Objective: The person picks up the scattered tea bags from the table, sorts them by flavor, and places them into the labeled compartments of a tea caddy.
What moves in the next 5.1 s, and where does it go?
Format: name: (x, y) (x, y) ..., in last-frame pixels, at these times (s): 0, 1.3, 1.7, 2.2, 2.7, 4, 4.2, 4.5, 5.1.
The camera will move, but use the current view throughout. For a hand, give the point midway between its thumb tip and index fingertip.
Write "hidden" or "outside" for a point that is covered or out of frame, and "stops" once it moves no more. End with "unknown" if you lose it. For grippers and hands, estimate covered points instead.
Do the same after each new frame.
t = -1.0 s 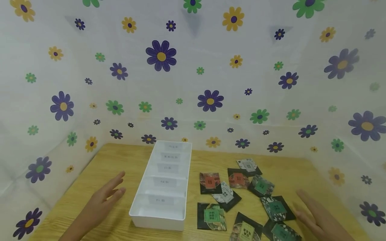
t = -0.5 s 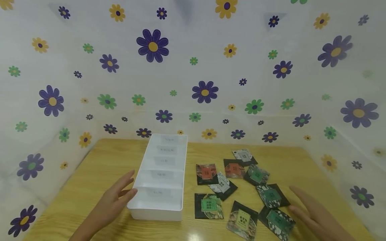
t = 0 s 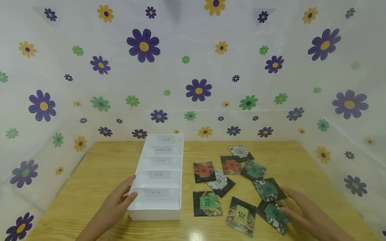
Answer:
black and teal jasmine tea bag: (269, 190) (267, 190) (268, 190) (270, 193) (273, 194) (243, 163) (235, 161) (221, 156) (201, 147)
right hand: (277, 194) (265, 184) (265, 185) (267, 185) (268, 184) (251, 158) (242, 151) (228, 147) (208, 139)

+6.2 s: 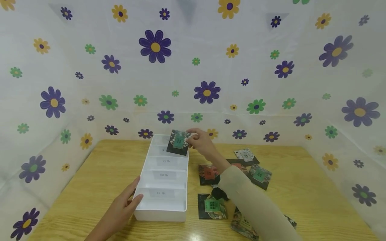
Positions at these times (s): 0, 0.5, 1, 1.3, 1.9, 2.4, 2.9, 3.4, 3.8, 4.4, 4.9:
black and teal jasmine tea bag: (179, 143) (177, 144) (175, 148) (175, 151) stops
right hand: (188, 135) (187, 136) (184, 140) (183, 142) (182, 148) (187, 141) (202, 139) (226, 145) (246, 156) (269, 179) (280, 197)

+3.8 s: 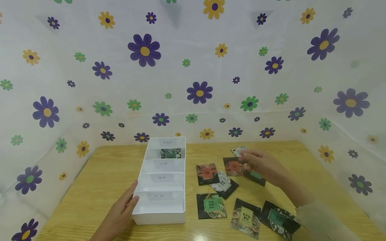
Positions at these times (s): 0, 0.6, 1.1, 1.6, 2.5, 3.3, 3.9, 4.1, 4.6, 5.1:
black and teal jasmine tea bag: (277, 219) (277, 219) (277, 219) (276, 217) (269, 207) (265, 194) (277, 182) (277, 180) (259, 175) (239, 165)
right hand: (241, 154) (265, 175) (277, 193) (279, 205) (274, 202) (272, 189) (280, 181) (278, 178) (264, 170) (246, 160)

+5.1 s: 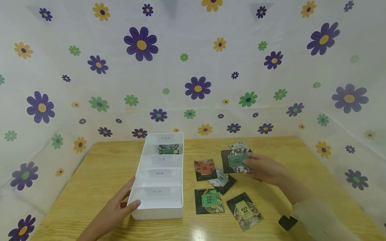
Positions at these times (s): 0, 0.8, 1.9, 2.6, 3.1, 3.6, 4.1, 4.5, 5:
black and teal jasmine tea bag: (236, 161) (207, 143) (179, 134) (170, 144) (170, 149) stops
right hand: (244, 156) (216, 141) (189, 128) (177, 136) (175, 141) (175, 144) (182, 137) (197, 133) (230, 129)

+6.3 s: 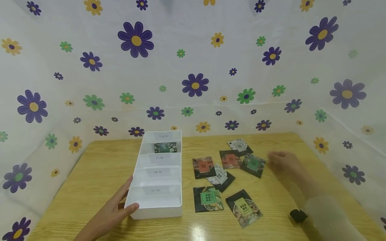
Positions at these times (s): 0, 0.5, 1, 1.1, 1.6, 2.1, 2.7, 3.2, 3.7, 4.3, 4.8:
black and green tea bag: (253, 165) (253, 165) (253, 166) (252, 165) (253, 165) (255, 163) (250, 157) (234, 150) (214, 147) (189, 150) (173, 155)
right hand: (267, 154) (261, 157) (258, 161) (257, 161) (258, 162) (260, 159) (255, 152) (239, 144) (220, 140) (196, 141) (180, 145)

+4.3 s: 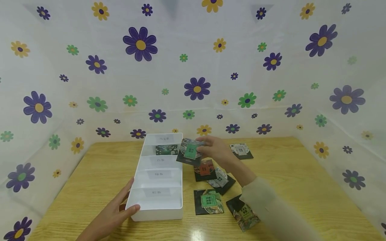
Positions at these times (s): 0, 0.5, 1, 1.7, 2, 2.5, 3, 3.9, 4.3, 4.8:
black and green tea bag: (190, 152) (175, 156) (162, 164) (160, 176) (158, 179) stops
right hand: (197, 143) (182, 147) (170, 155) (169, 164) (168, 168) (169, 171) (178, 160) (212, 147) (218, 150) (213, 154)

